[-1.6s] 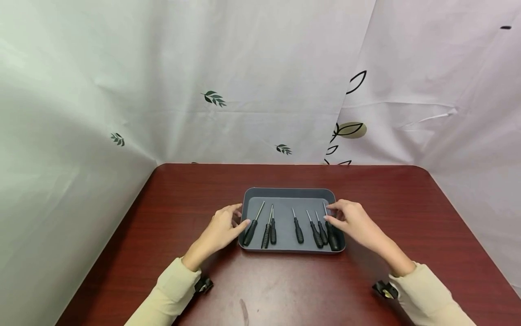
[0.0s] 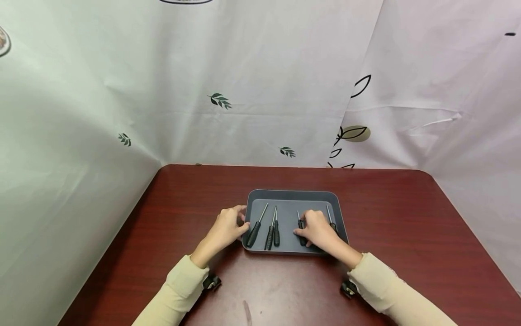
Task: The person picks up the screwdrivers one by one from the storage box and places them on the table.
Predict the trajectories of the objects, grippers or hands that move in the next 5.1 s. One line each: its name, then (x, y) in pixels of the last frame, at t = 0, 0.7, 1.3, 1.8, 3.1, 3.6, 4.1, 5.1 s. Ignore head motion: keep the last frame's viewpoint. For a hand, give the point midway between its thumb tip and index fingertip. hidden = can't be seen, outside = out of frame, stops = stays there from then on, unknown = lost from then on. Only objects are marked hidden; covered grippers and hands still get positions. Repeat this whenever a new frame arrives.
small black screwdriver: (301, 229) (302, 228) (308, 226) (317, 219) (354, 224) (356, 228) stops
right hand: (294, 227) (296, 227) (302, 223) (312, 218) (350, 222) (353, 228) stops

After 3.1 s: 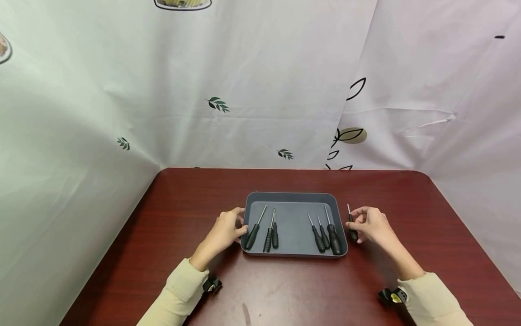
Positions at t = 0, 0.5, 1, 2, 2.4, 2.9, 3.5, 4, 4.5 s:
right hand: (348, 223) (351, 229) (353, 231) (352, 231) (355, 231) (352, 223) (337, 217) (323, 218) (297, 223)

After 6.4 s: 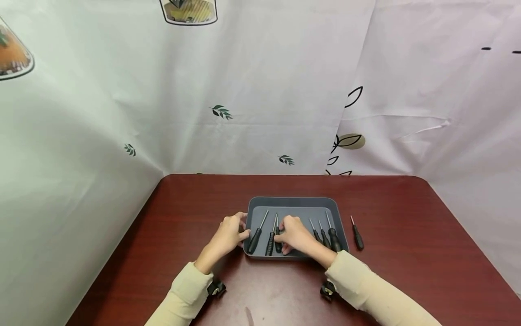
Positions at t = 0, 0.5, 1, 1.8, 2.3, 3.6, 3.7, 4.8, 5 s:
small black screwdriver: (278, 235) (279, 235) (280, 234) (282, 234) (282, 232) (293, 224) (295, 223) (324, 217) (331, 217)
right hand: (273, 237) (275, 239) (274, 236) (279, 237) (277, 234) (289, 226) (292, 225) (321, 218) (329, 219)

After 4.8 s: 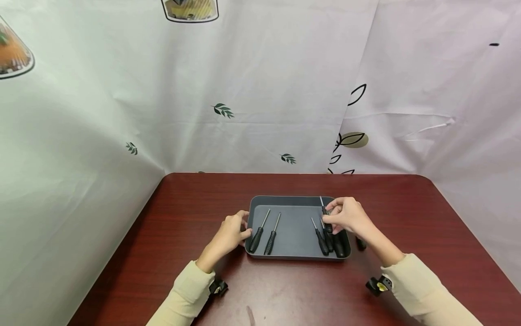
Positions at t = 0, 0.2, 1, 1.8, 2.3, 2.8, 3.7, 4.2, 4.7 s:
small black screwdriver: (326, 216) (333, 216) (358, 223) (372, 230) stops
right hand: (323, 217) (331, 218) (356, 224) (371, 233) (372, 236) (372, 236) (368, 223) (355, 218) (328, 220)

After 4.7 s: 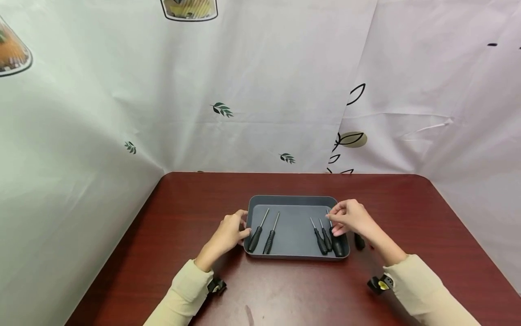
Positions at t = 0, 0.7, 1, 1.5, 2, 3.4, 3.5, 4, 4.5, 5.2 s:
black screwdriver with ribbed handle: (272, 234) (272, 234) (272, 234) (272, 234) (272, 234) (273, 234) (273, 234) (275, 234) (276, 233) (284, 233)
right hand: (326, 220) (293, 226) (286, 227) (277, 229) (271, 229) (268, 237) (269, 236) (270, 237) (271, 236) (280, 232)

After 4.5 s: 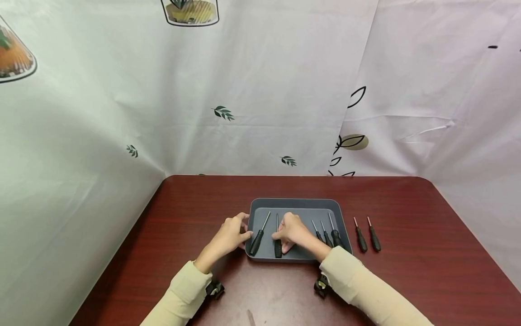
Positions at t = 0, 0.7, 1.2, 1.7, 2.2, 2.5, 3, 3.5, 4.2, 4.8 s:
black screwdriver with ribbed handle: (278, 236) (286, 236) (297, 232) (310, 228) (328, 225) (343, 224) (364, 225) (381, 229) (390, 235) (392, 238)
right hand: (273, 239) (281, 235) (293, 233) (306, 229) (325, 225) (340, 223) (361, 225) (379, 231) (389, 236) (390, 239)

